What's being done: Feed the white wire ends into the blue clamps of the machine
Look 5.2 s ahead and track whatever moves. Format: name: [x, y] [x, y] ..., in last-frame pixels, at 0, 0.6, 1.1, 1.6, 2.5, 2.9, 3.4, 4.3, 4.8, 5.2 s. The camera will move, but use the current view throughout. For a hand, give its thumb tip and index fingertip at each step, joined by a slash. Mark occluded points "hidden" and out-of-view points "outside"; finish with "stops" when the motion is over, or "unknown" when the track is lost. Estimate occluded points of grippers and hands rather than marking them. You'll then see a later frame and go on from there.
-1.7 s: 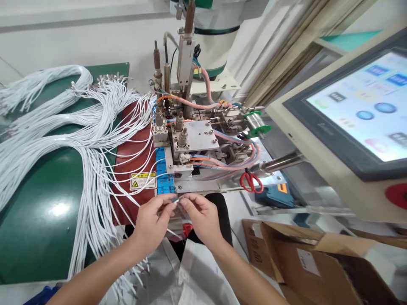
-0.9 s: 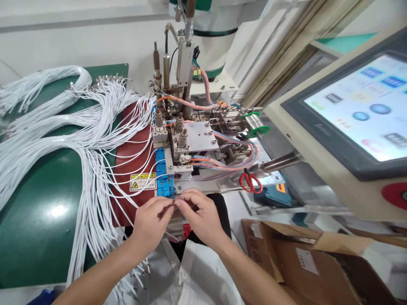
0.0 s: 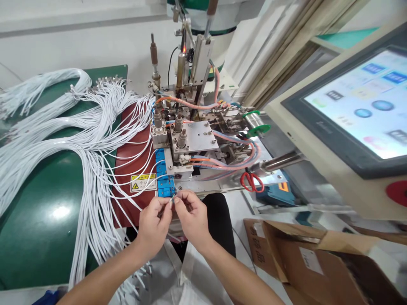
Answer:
white wire: [172, 200] [174, 208] [174, 199] [172, 202] [168, 193] [166, 193] [166, 193] [164, 192] [144, 192] [144, 192]
right hand: [177, 199]/[175, 202] [176, 208]/[178, 210] [179, 200]/[177, 204] [180, 201]/[178, 206] [181, 193]/[178, 195] [181, 193]/[179, 197] [180, 190]/[179, 197] [187, 181]/[186, 191] [200, 186]/[195, 199] [210, 197]/[200, 208]

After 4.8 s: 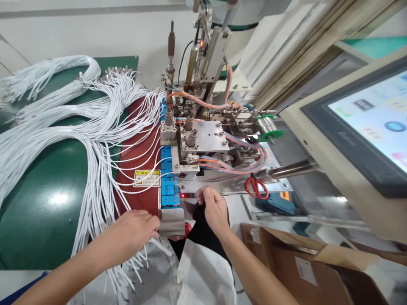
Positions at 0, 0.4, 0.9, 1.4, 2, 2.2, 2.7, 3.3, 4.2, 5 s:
white wire: hidden [155, 240] [185, 206] [181, 199] [181, 197] [180, 198] [177, 196] [181, 202] [179, 197] [175, 198]
left hand: [157, 231]/[155, 236] [151, 234]/[149, 239] [180, 208]/[186, 202] [180, 203]/[185, 199] [177, 200]/[181, 199] [178, 200]/[181, 203] [175, 197]/[177, 203] [179, 207]/[184, 213] [177, 200]/[178, 204] [172, 203]/[174, 197]
right hand: [207, 187]/[199, 199] [216, 199]/[204, 209] [195, 204]/[190, 207] [191, 198]/[185, 195] [189, 195]/[184, 199] [185, 197]/[184, 200] [183, 196]/[181, 202] [188, 204]/[187, 208] [183, 196]/[183, 200] [189, 193]/[186, 196]

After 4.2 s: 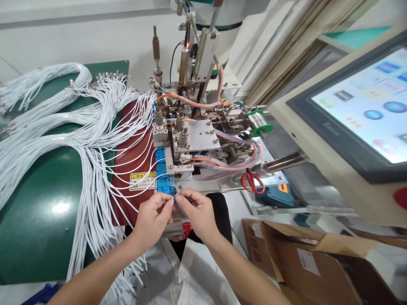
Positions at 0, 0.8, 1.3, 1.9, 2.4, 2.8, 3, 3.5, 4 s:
white wire: [174, 198] [170, 199] [167, 192] [166, 192] [159, 191] [142, 200] stops
white wire: hidden hidden hidden hidden hidden hidden [150, 239] [172, 212] [176, 207]
left hand: [172, 201]/[174, 205] [168, 204]/[170, 198] [158, 193]/[165, 193] [158, 194]/[165, 193] [152, 204]/[160, 197] unknown
right hand: [178, 197]/[178, 201] [185, 193]/[181, 197] [181, 191]/[179, 196] [179, 185]/[182, 196] [196, 181]/[191, 190] [199, 185]/[194, 198] [190, 205]/[184, 209] [181, 211]/[178, 208] [182, 203]/[181, 205]

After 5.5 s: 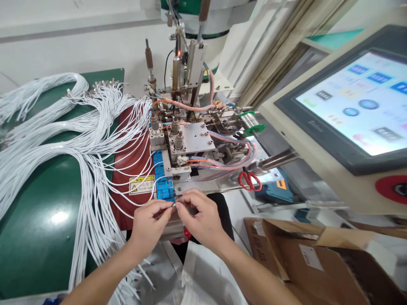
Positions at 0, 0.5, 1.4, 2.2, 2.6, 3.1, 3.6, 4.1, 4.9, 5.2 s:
white wire: [174, 204] [172, 203] [172, 203] [172, 204] [172, 203] [171, 201] [171, 200] [168, 194] [167, 195] [142, 198]
left hand: [171, 208]/[174, 208] [169, 205]/[171, 215] [171, 205]/[171, 212] [170, 206]/[172, 209] [170, 206]/[170, 210] [170, 204]/[170, 208] [166, 204]/[168, 197] [156, 197]/[162, 198] [155, 200]/[162, 197] [154, 224]/[157, 223]
right hand: [179, 203]/[177, 207] [177, 201]/[175, 205] [174, 201]/[174, 204] [177, 203]/[176, 206] [177, 200]/[178, 209] [175, 198]/[176, 203] [181, 196]/[179, 199] [180, 193]/[179, 198] [181, 184]/[183, 195] [197, 180]/[194, 191]

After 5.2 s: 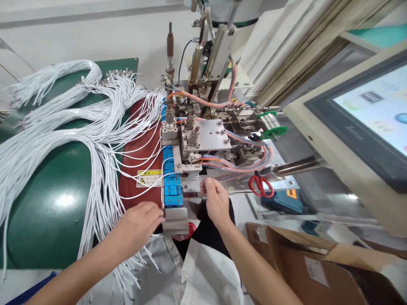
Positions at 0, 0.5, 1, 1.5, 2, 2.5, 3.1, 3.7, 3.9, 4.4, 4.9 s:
white wire: hidden [163, 251] [176, 205] [178, 213] [146, 221] [147, 233] hidden hidden hidden hidden hidden
bundle of white wires: [104, 179] [104, 179] [104, 179] [104, 179] [101, 185] [106, 186] [97, 192] [88, 184] [89, 184] [94, 189] [100, 187]
left hand: [160, 218]/[163, 217] [157, 226]/[164, 229] [172, 207]/[177, 207] [174, 215]/[178, 206] [103, 190]/[95, 180] [109, 181]/[101, 171] [100, 188]/[93, 178] [78, 196]/[85, 186] [78, 199]/[82, 188] [107, 229]/[115, 212] [97, 205]/[86, 203]
right hand: [209, 178]/[203, 189] [205, 192]/[199, 202] [185, 203]/[182, 208] [187, 214]/[179, 205] [160, 244]/[154, 225] [123, 255]/[120, 259] [115, 256]/[109, 249] [105, 191]/[117, 187] [118, 194]/[124, 187] [140, 211]/[146, 209] [143, 231]/[151, 219]

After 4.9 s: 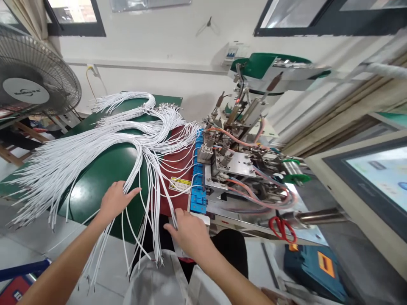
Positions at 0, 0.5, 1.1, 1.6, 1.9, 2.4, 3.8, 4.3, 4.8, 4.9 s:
bundle of white wires: [141, 178] [154, 185] [153, 185] [154, 174] stops
white wire: hidden hidden hidden hidden [187, 231] [178, 236] [218, 207] [213, 204] stops
left hand: [139, 189]/[128, 186] [158, 196]/[157, 184] [159, 220]/[164, 207] unknown
right hand: [171, 223]/[177, 216] [176, 233]/[176, 207] [208, 246]/[201, 237] [224, 231]/[216, 229] [226, 228]/[218, 226] [226, 228]/[217, 227] [226, 211]/[219, 207] [222, 204]/[217, 207] [219, 205]/[216, 208] [218, 204]/[216, 207]

